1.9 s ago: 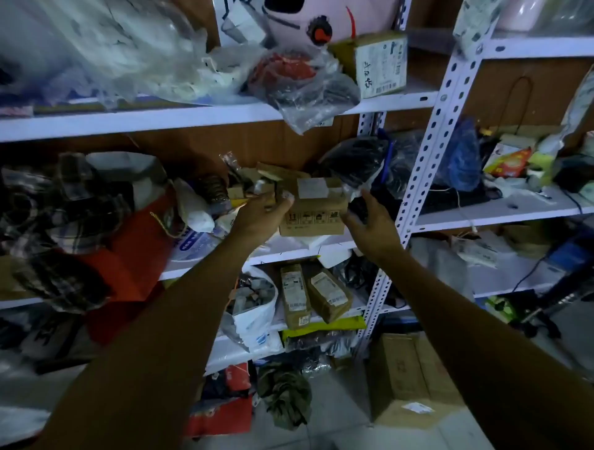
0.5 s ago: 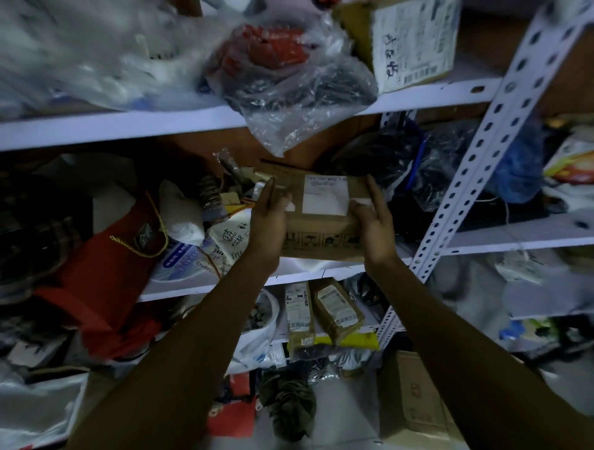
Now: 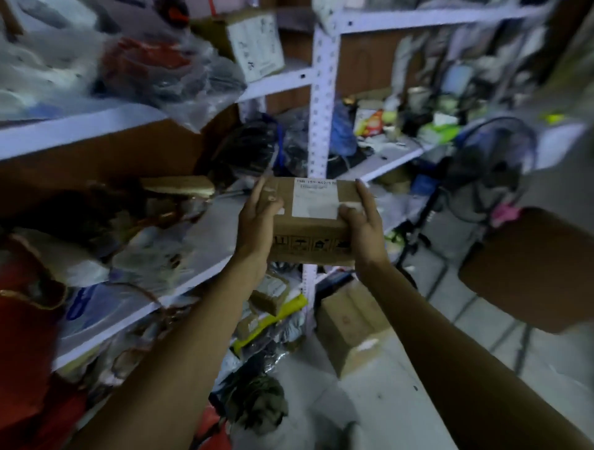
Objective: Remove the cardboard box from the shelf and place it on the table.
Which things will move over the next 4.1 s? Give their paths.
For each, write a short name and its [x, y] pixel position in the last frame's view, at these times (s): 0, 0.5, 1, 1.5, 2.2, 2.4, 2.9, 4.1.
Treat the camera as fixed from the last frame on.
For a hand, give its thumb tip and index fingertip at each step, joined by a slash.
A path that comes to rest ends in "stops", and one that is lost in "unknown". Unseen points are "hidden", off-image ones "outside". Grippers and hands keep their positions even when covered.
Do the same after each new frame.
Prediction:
wide taped cardboard box: [312, 221] outside outside hidden hidden hidden hidden hidden
left hand: [282, 198]/[270, 172] outside outside unknown
right hand: [342, 206]/[352, 181] outside unknown

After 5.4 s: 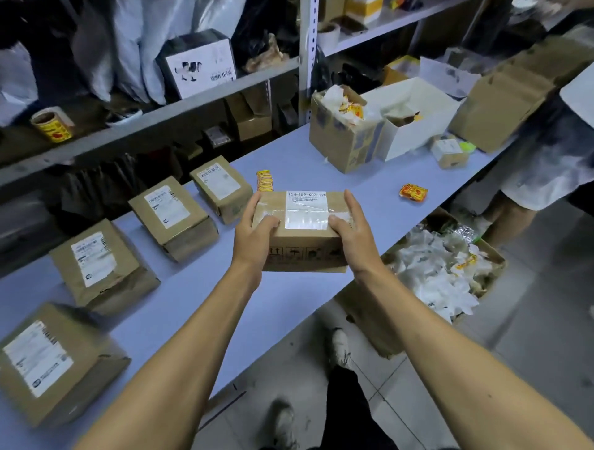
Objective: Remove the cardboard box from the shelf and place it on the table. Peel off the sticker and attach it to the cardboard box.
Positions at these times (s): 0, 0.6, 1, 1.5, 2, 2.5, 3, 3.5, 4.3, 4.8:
wide taped cardboard box: [303, 229] [291, 223] [266, 252] [258, 255] [265, 256] stops
yellow and red fragile sticker: [272, 212] [272, 212] [272, 212] [272, 212] [272, 212] [272, 213] [273, 215] [266, 203] [244, 220] [242, 216]
left hand: [274, 218]/[265, 190] [277, 212]/[254, 204] [253, 252]/[227, 245] [246, 257]/[218, 251] [259, 236]/[241, 225] [260, 238]/[242, 231] [260, 240]/[243, 232] [247, 223]/[238, 221] [250, 209]/[247, 207] [246, 207]/[244, 205]
right hand: [330, 215]/[342, 189] [313, 201]/[316, 181] [284, 235]/[285, 213] [275, 239]/[274, 215] [285, 212]/[280, 207] [275, 215]/[276, 203] [278, 218]/[279, 217] [270, 203]/[269, 202] [261, 213]/[260, 216] [259, 208]/[258, 212]

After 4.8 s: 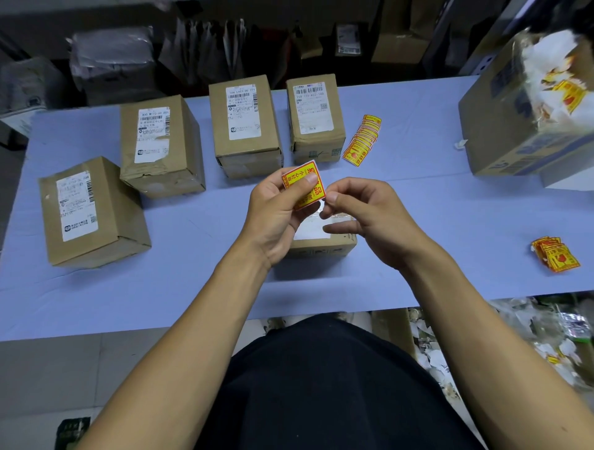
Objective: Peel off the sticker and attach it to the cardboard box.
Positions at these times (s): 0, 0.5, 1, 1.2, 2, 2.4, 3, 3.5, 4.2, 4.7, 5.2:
yellow and red fragile sticker: [303, 185] [324, 191] [330, 172] [332, 172] [329, 187] [328, 194] [333, 183] [325, 189] [328, 203] [318, 217] [324, 204]
white sticker backing paper: hidden hidden hidden hidden hidden [332, 198] [357, 186] [377, 224] hidden hidden hidden
left hand: [312, 179]/[312, 176] [322, 177]/[311, 168] [326, 182]/[327, 170] [323, 177]/[326, 166] [325, 179]/[326, 176] [319, 181]/[327, 188] [311, 183]/[320, 187] [305, 187]/[314, 187] [310, 200]/[317, 199] [301, 201]/[305, 203] [317, 206]/[316, 209]
right hand: [326, 193]/[321, 200] [328, 186]/[323, 192] [332, 175]/[327, 180] [335, 173]/[328, 177] [332, 176]/[332, 184] [338, 185]/[336, 193] [378, 192]/[372, 198] [389, 225]/[387, 229] [346, 212]/[343, 197] [322, 223]/[319, 217] [334, 207]/[336, 204]

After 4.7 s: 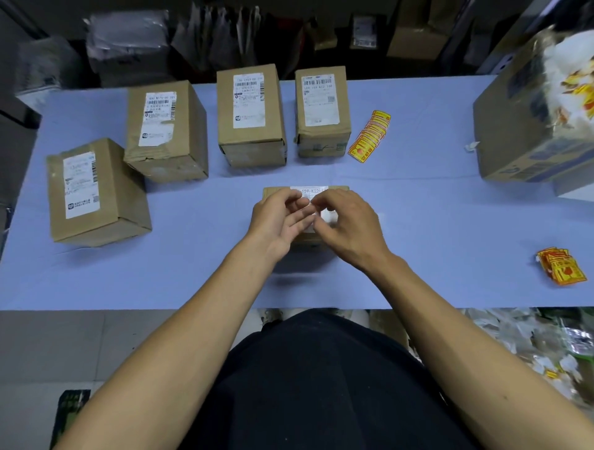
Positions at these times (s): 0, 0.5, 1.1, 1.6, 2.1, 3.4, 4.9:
wide taped cardboard box: [305, 214] [305, 214] [305, 214] [305, 214] [305, 214] [318, 203] [427, 152]
yellow and red fragile sticker: [313, 211] [321, 198] [335, 220] [338, 224] [339, 225] [348, 217] [458, 160]
left hand: [297, 194]/[301, 196] [314, 200]/[312, 203] [324, 212]/[324, 224] [324, 218]/[319, 229] [329, 218]/[312, 223] [298, 189]/[289, 180] [421, 129]/[410, 125]
right hand: [317, 217]/[314, 210] [330, 202]/[333, 199] [348, 215]/[347, 225] [350, 222]/[351, 230] [348, 222]/[360, 232] [347, 190]/[343, 182] [470, 134]/[460, 132]

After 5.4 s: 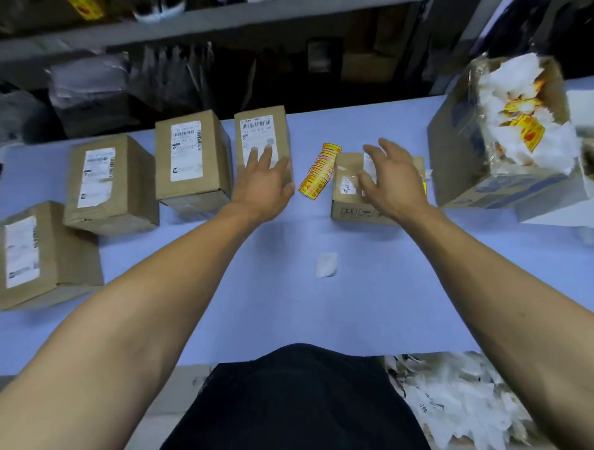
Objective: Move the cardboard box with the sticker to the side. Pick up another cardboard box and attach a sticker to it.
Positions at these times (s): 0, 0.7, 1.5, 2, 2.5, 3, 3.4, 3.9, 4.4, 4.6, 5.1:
small narrow cardboard box with shipping label: [263, 148] [263, 148] [266, 153] [263, 222] [252, 239] stops
yellow and red fragile sticker: hidden hidden hidden hidden hidden hidden [304, 190] [303, 187] [278, 198] [268, 222] [245, 220]
left hand: [289, 183]/[281, 157] [254, 140]/[240, 117] [254, 140]/[252, 136] [249, 212]/[246, 202] [238, 228]/[219, 211] [262, 216]/[256, 189] [262, 216]/[256, 189] [262, 217]/[255, 188] [254, 206]/[257, 201] [255, 211]/[256, 220] [239, 222]/[243, 232]
right hand: [362, 172]/[369, 149] [279, 142]/[290, 118] [272, 138]/[284, 130] [267, 215]/[281, 197] [260, 220]/[268, 210] [298, 196]/[308, 177] [299, 196]/[308, 189] [310, 200]/[309, 197] [281, 189]/[280, 187] [272, 212]/[271, 208] [253, 225]/[249, 226]

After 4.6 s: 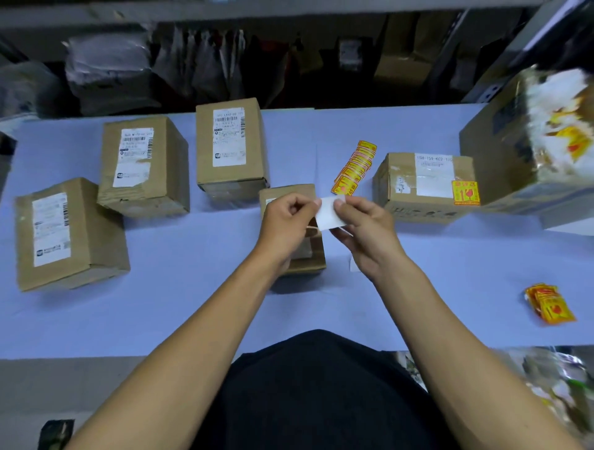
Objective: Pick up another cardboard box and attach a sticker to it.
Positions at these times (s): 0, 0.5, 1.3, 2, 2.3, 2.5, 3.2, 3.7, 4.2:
yellow and red fragile sticker: [330, 212] [313, 209] [305, 211] [298, 202] [303, 199] [312, 214] [320, 216] [300, 218] [306, 221]
white sticker backing paper: hidden hidden hidden hidden hidden hidden [324, 219] [358, 263] hidden
left hand: [316, 201]/[318, 210] [303, 210]/[307, 221] [312, 210]/[317, 211] [306, 202]/[311, 205] [313, 202]/[306, 195] [314, 199]/[298, 183] [312, 209]/[318, 217] [284, 215]/[289, 221] [291, 216]/[294, 218]
right hand: [334, 203]/[335, 199] [323, 214]/[319, 215] [320, 214]/[321, 219] [316, 212]/[312, 223] [316, 209]/[312, 218] [321, 204]/[318, 211] [335, 216]/[332, 223] [370, 267]/[371, 278] [332, 237]/[332, 215]

